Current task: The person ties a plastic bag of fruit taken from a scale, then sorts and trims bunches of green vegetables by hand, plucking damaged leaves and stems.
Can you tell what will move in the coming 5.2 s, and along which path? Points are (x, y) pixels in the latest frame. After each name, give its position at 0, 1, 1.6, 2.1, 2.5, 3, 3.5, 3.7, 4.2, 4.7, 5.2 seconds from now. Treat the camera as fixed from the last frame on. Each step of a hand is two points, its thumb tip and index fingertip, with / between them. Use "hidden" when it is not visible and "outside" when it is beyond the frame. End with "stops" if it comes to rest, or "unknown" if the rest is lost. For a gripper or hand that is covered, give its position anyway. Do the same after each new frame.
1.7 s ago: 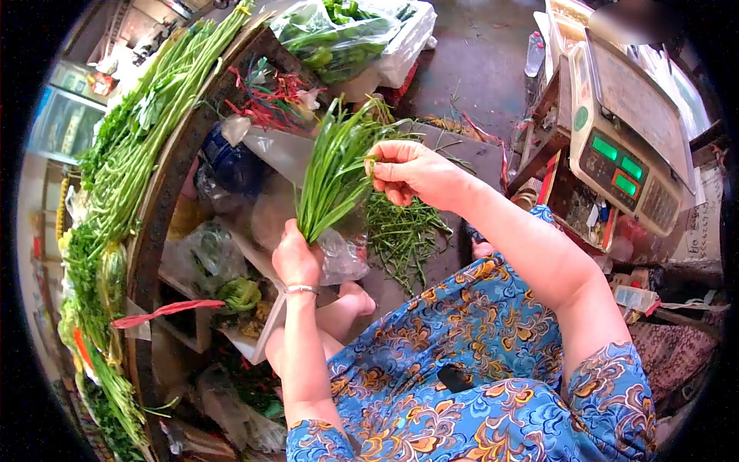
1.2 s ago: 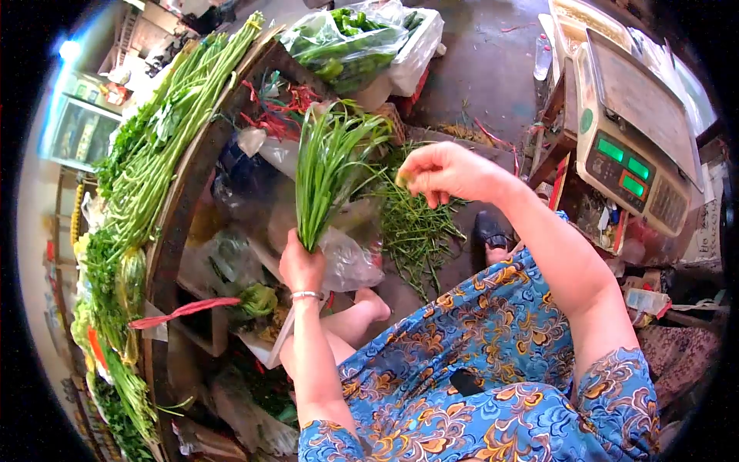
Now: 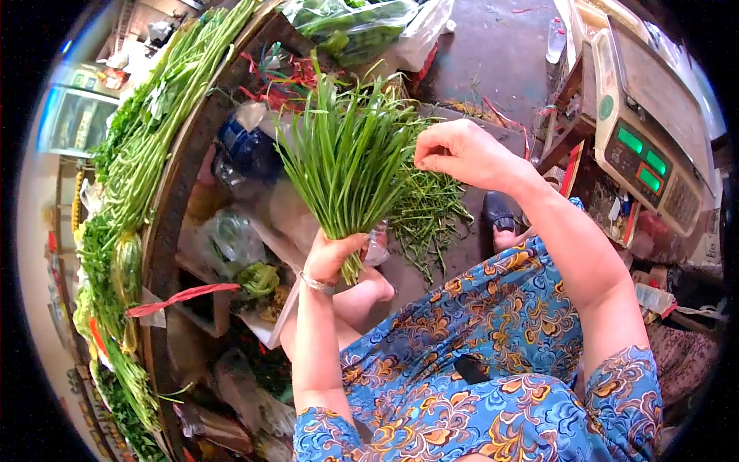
bunch of green garlic chives: (345, 176) (379, 192) (370, 188) (365, 190) (367, 184) (366, 191) (373, 183) stops
left hand: (367, 236)/(365, 222) (402, 245)/(399, 233) (392, 245)/(391, 223) (395, 241)/(390, 222) (398, 236)/(390, 221) (396, 243)/(392, 222) (404, 240)/(397, 223) (404, 242)/(397, 225) (402, 243)/(396, 224) (402, 239)/(393, 223) (397, 236)/(388, 220)
right hand: (426, 168)/(423, 160) (384, 157)/(383, 150) (380, 167)/(381, 162) (371, 166)/(371, 173) (377, 198)/(379, 190) (379, 190)/(380, 187) (374, 193)/(372, 182) (372, 194)/(370, 186) (381, 189)/(384, 186) (382, 211)/(375, 198) (377, 225)/(379, 221)

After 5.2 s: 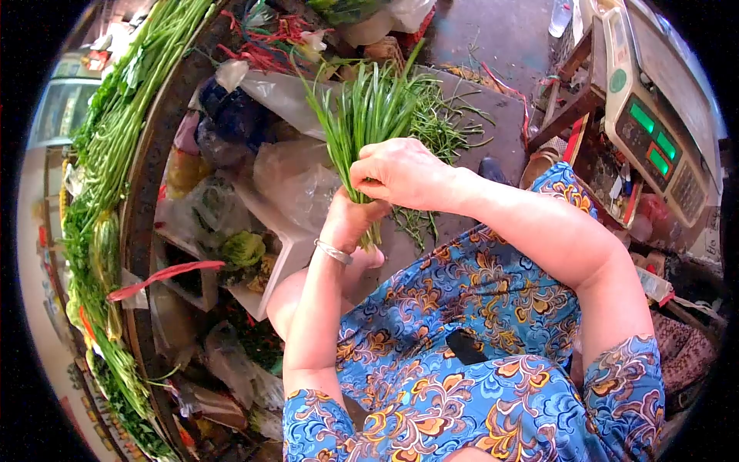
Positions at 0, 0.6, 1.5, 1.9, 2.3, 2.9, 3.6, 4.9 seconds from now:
bunch of green garlic chives: (358, 141) (352, 140) (359, 150) (360, 153) (355, 145) (326, 139) (326, 144) (282, 138)
left hand: (388, 200)/(378, 182) (384, 193)/(379, 180) (393, 208)/(386, 186) (392, 210)/(388, 189) (385, 208)/(382, 184) (357, 196)/(355, 176) (358, 200)/(356, 180) (328, 201)/(336, 180)
right hand: (365, 187)/(368, 182) (361, 204)/(361, 201) (360, 154)/(356, 136) (365, 147)/(366, 142) (370, 134)/(373, 140) (399, 141)/(375, 137) (391, 159)/(394, 151) (375, 127)/(374, 116)

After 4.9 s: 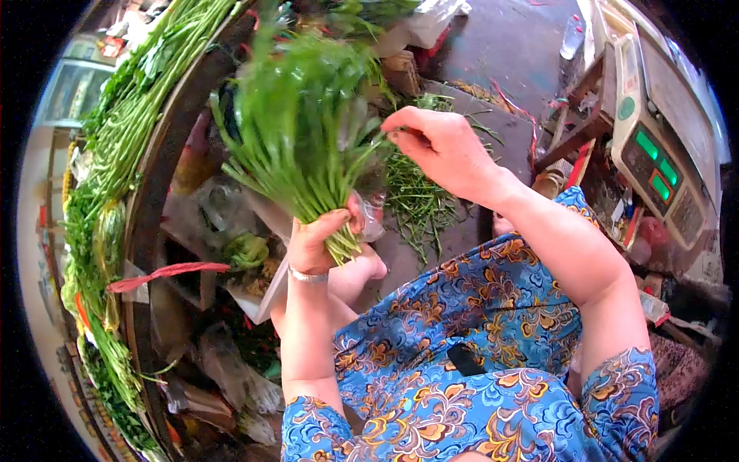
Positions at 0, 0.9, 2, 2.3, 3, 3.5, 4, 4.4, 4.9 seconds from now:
bunch of green garlic chives: (304, 144) (337, 141) (344, 149) (336, 152) (360, 149) (367, 150) (369, 150) (384, 152) (385, 154)
left hand: (346, 211)/(354, 191) (374, 205)/(378, 185) (374, 201)/(378, 188) (368, 200)/(374, 185) (388, 209)/(391, 198) (400, 216)/(402, 203) (399, 214)/(399, 202) (407, 221)/(407, 208) (406, 225)/(407, 213)
right hand: (398, 142)/(397, 131) (383, 177)/(366, 155) (392, 153)/(396, 149) (393, 157)/(396, 154) (414, 106)/(404, 95) (406, 125)/(409, 121) (422, 113)/(429, 107) (418, 104)/(423, 85) (423, 114)/(430, 108)

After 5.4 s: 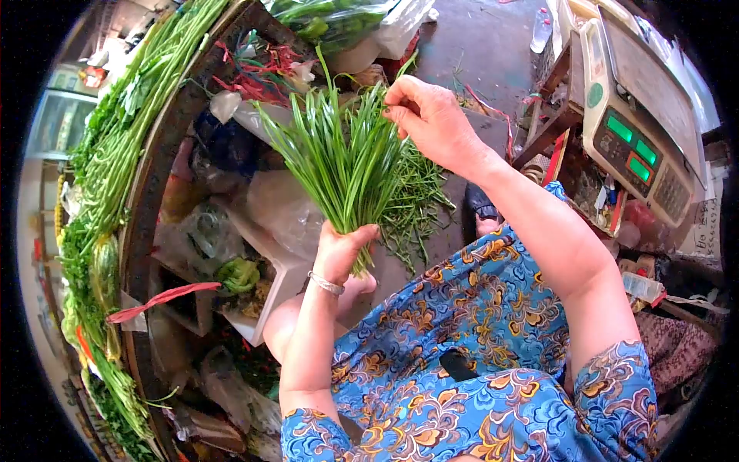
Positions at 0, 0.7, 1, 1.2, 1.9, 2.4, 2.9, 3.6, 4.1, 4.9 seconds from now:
bunch of green garlic chives: (342, 169) (324, 176) (328, 172) (335, 171) (319, 174) (314, 169) (323, 169) (342, 170) (328, 170) (338, 160)
left hand: (373, 228)/(374, 218) (360, 230)/(357, 221) (359, 228)/(357, 219) (364, 230)/(363, 219) (348, 229)/(350, 216) (338, 230)/(343, 208) (339, 234)/(349, 227) (358, 230)/(366, 225) (345, 226)/(355, 230) (353, 213)/(358, 224)
right hand: (391, 114)/(393, 107) (440, 71)/(443, 67) (425, 87)/(419, 79) (411, 97)/(404, 89) (419, 101)/(415, 92) (415, 116)/(407, 104) (400, 130)/(399, 109) (432, 103)/(425, 101) (441, 99)/(444, 93) (390, 157)/(387, 154)

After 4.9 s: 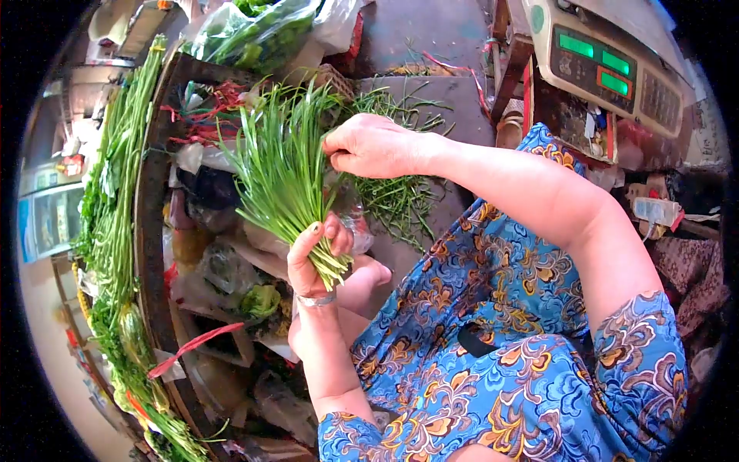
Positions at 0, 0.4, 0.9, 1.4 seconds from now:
bunch of green garlic chives: (286, 180) (276, 186) (270, 189) (279, 185)
left hand: (314, 224)/(325, 232) (303, 230)/(315, 208) (297, 234)/(308, 195) (306, 233)/(317, 194)
right hand: (337, 159)/(335, 155) (357, 96)/(364, 92) (357, 114)/(357, 102) (332, 149)/(313, 136)

